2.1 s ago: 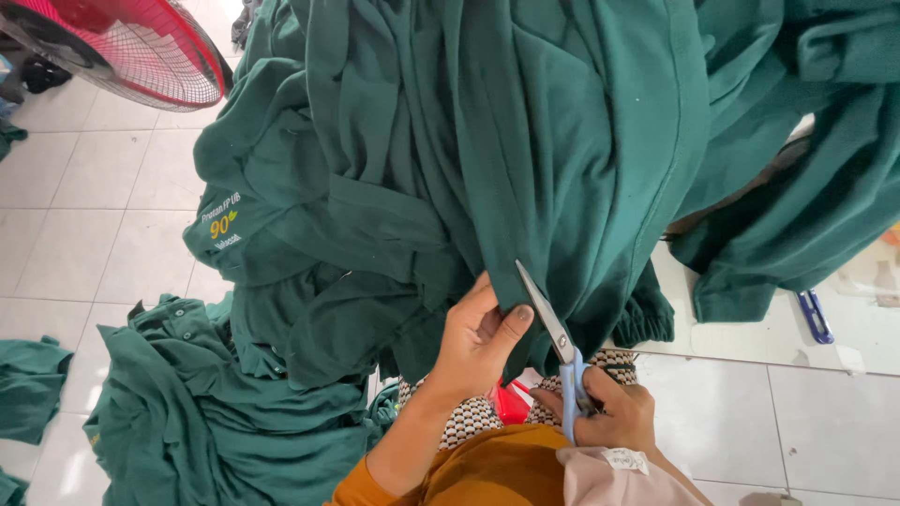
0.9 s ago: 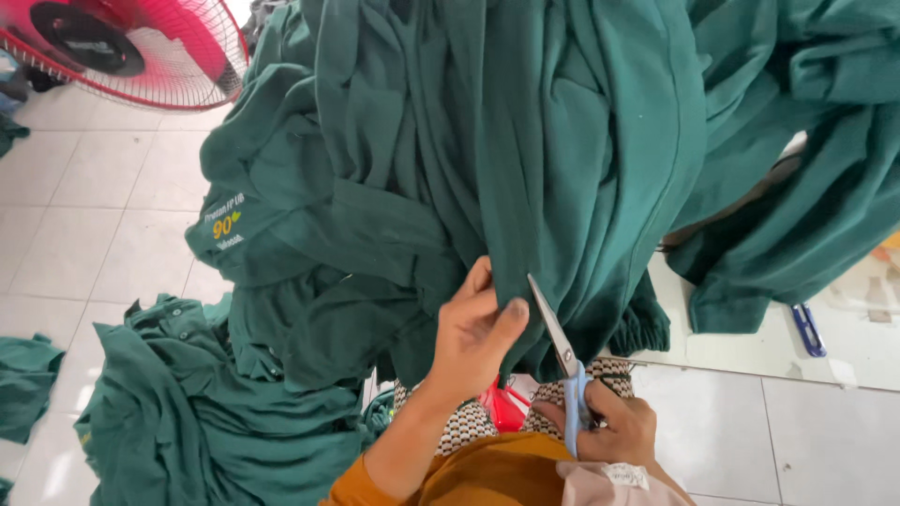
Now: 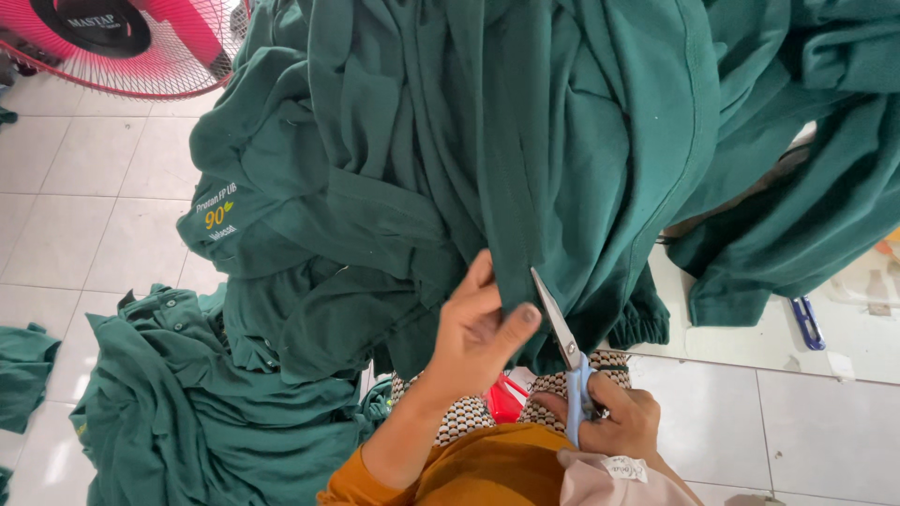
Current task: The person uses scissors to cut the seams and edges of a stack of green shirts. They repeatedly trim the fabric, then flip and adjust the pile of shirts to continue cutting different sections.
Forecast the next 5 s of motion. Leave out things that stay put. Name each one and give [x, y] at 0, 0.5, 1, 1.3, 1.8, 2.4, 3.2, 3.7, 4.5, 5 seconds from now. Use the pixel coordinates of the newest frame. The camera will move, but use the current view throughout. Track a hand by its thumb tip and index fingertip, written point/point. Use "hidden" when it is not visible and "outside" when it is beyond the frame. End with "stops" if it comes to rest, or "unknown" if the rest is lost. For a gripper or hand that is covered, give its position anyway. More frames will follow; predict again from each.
blue-handled scissors: [574, 360] [568, 367] [569, 360] [560, 370] [557, 362] [558, 371] stops
green long-sleeved polo shirt: [591, 183] [592, 186] [586, 189] [578, 190] [577, 187] [570, 187] [576, 184] [569, 189] stops
left hand: [536, 309]/[549, 303] [531, 323]/[542, 320] [529, 333]/[533, 329] [505, 312]/[520, 304] [510, 329]/[522, 320] [500, 317]/[514, 299] [497, 306]/[514, 290] [506, 330]/[523, 317] [498, 332]/[516, 323] [499, 338]/[517, 329]
right hand: [536, 403]/[582, 405] [529, 438]/[564, 375] [533, 407]/[578, 404] [527, 439]/[559, 382] [517, 428]/[568, 398] [520, 444]/[557, 379] [519, 422]/[570, 416] [519, 441]/[580, 413] [521, 450]/[584, 424] [525, 427]/[598, 424]

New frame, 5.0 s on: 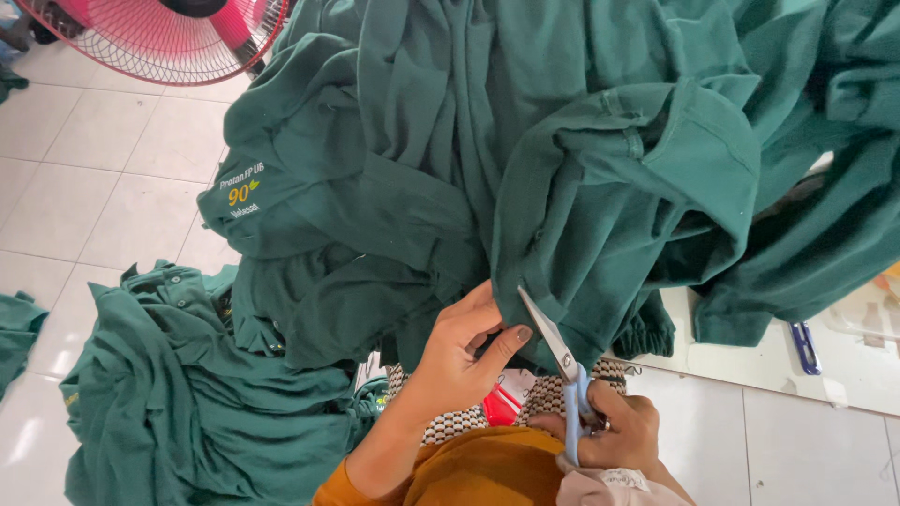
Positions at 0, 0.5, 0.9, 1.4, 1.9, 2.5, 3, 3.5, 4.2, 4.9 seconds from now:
blue-handled scissors: [571, 371] [628, 383] [715, 254] [664, 92] outside [466, 6] [545, 298] [563, 397] [567, 395] [564, 387]
green long-sleeved polo shirt: [605, 197] [588, 194] [592, 195] [595, 166] [546, 168] [546, 181] [559, 174] [568, 194] [580, 194] [587, 193]
left hand: [524, 328]/[540, 322] [462, 264]/[485, 260] [573, 396]/[543, 401] [481, 385]/[506, 394] [464, 283]/[437, 314] [462, 300]/[470, 294] [472, 322]/[481, 307] [489, 328]/[496, 316] [496, 333]/[501, 332] [507, 342]/[518, 319]
right hand: [531, 425]/[603, 426] [594, 458]/[588, 394] [655, 248]/[720, 226] outside outside [445, 50]/[482, 38] [521, 386]/[533, 358] [552, 458]/[571, 435] [548, 458]/[587, 438] [539, 445]/[574, 420]

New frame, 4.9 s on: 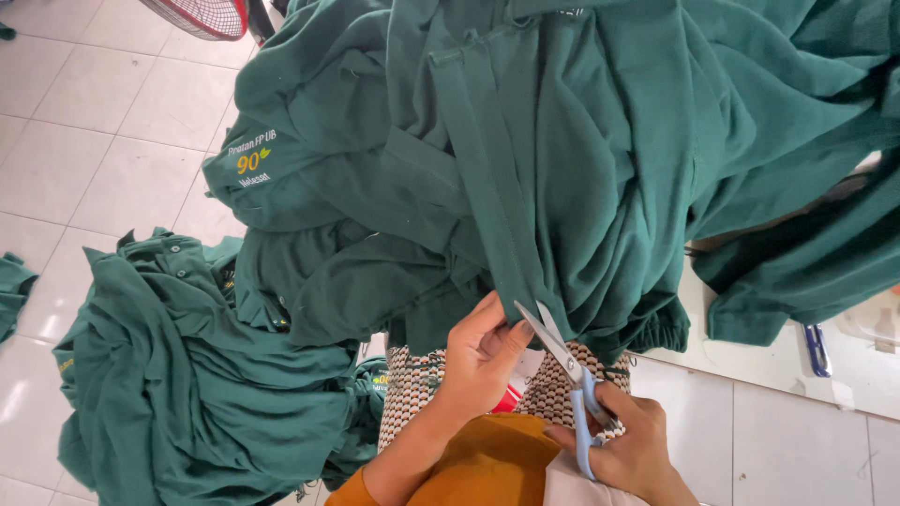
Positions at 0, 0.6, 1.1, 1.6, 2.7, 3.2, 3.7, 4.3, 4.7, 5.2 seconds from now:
blue-handled scissors: [577, 374] [576, 371] [571, 372] [571, 360] [567, 358] [564, 348] [557, 353] [557, 337] [560, 334] [552, 331]
green long-sleeved polo shirt: [626, 176] [620, 172] [615, 170] [607, 168] [608, 162] [604, 162] [608, 154] [598, 147] [599, 146] [593, 151]
left hand: [530, 326]/[541, 303] [534, 326]/[547, 304] [521, 317]/[536, 290] [528, 317]/[540, 304] [517, 302]/[531, 292] [516, 303]/[534, 298] [496, 279]/[512, 276] [502, 288]/[512, 290] [495, 276]/[510, 266] [488, 272]/[504, 263]
right hand: [550, 431]/[585, 408] [551, 416]/[587, 418] [536, 430]/[590, 421] [542, 414]/[585, 410] [532, 414]/[581, 397] [532, 401]/[583, 398] [522, 414]/[553, 370] [521, 400]/[570, 381] [530, 379]/[581, 388] [520, 394]/[554, 364]

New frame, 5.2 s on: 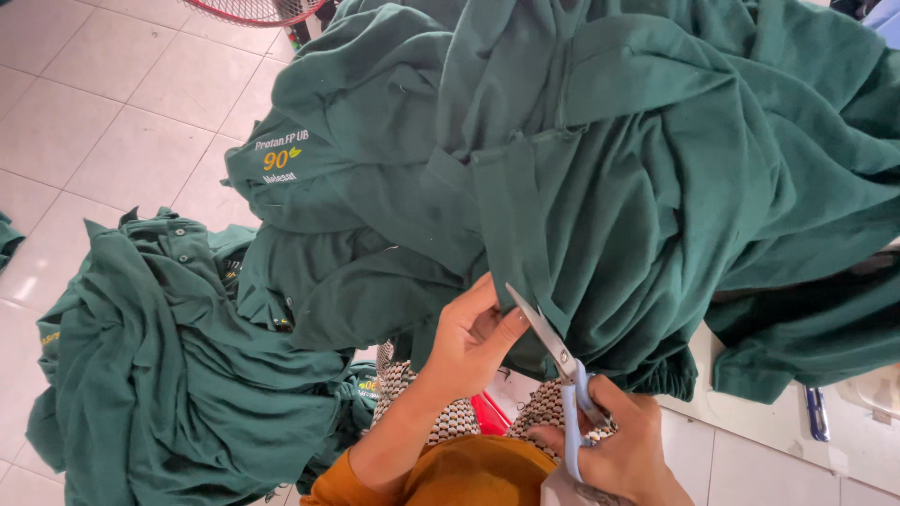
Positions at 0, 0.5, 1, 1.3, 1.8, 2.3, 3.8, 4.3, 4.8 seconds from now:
blue-handled scissors: [570, 370] [572, 363] [569, 370] [571, 360] [573, 358] [574, 360] [574, 346] stops
green long-sleeved polo shirt: [647, 204] [647, 203] [650, 204] [654, 204] [652, 205] [659, 206] [659, 206] [662, 210] [675, 205]
left hand: [524, 310]/[539, 302] [532, 316]/[542, 309] [523, 294]/[538, 294] [528, 307]/[541, 290] [525, 299]/[542, 282] [533, 299]/[548, 279] [535, 300]/[547, 299] [537, 308]/[550, 304] [542, 311]/[534, 328]
right hand: [532, 431]/[568, 404] [535, 421]/[597, 422] [532, 440]/[586, 422] [535, 427]/[589, 410] [538, 408]/[593, 414] [535, 430]/[596, 413] [536, 394]/[593, 398] [535, 395]/[599, 399] [535, 397]/[593, 402]

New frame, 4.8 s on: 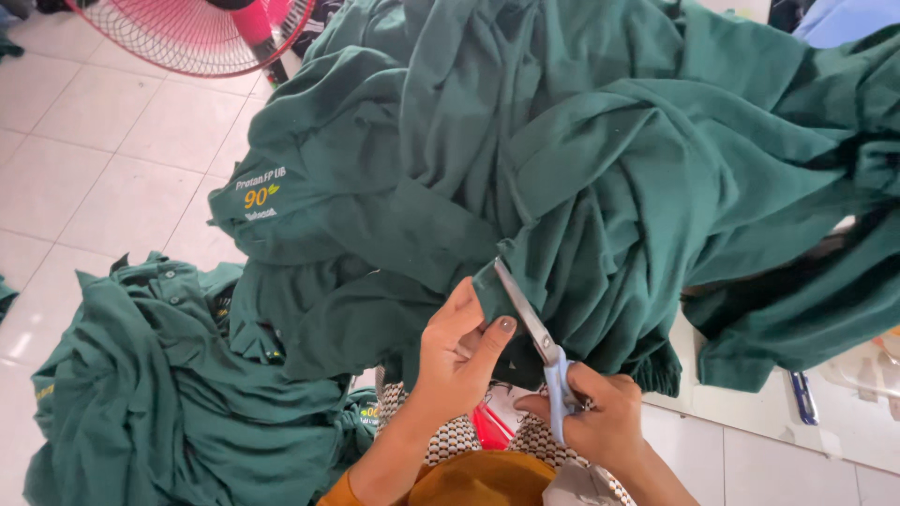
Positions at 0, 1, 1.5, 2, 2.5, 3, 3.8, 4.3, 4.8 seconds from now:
blue-handled scissors: [551, 356] outside outside outside hidden hidden hidden hidden hidden
green long-sleeved polo shirt: [619, 211] [643, 233] [655, 210] [623, 204] [621, 202] [637, 201] [645, 225] [657, 340] [590, 220]
left hand: [508, 320]/[504, 337] [321, 321]/[338, 332] [537, 339]/[537, 346] [475, 379]/[484, 371] [486, 394]/[513, 371] [523, 244]/[512, 198] [492, 208]/[473, 125] [404, 131]/[422, 126] [545, 297]/[545, 303]
right hand: [518, 406]/[574, 406] outside outside outside outside unknown

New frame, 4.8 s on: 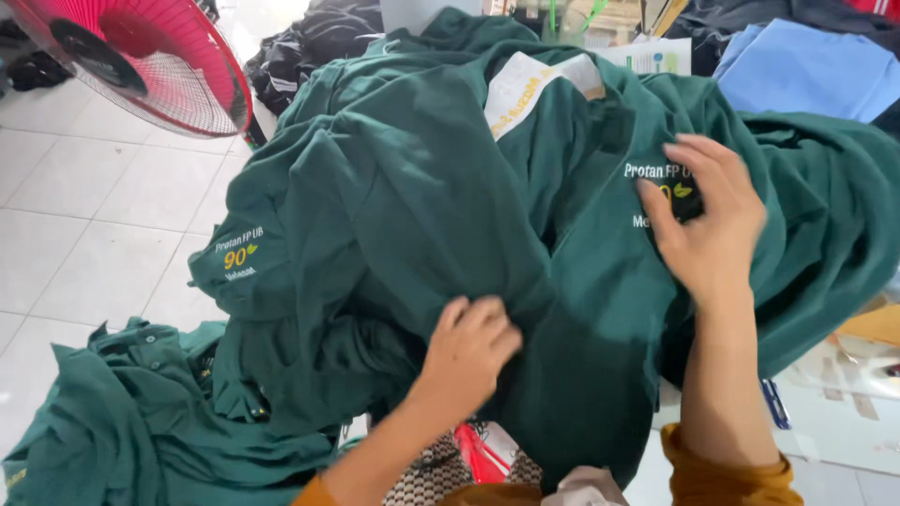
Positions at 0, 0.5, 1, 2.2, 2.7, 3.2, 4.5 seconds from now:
green long-sleeved polo shirt: [541, 267] [546, 269] [576, 273] [551, 256] [550, 245] [563, 238] [541, 247]
left hand: [511, 342]/[512, 347] [500, 150]/[457, 168] [445, 174]/[438, 175] [554, 205]/[558, 198] [554, 207]/[560, 210] [554, 205]/[564, 216] [535, 213]/[545, 210]
right hand: [649, 181]/[662, 159] [548, 216]/[561, 228] [563, 235]/[575, 238] [579, 219]/[586, 221] [569, 230]/[567, 225] [576, 227]/[575, 220] [549, 240]/[573, 224]

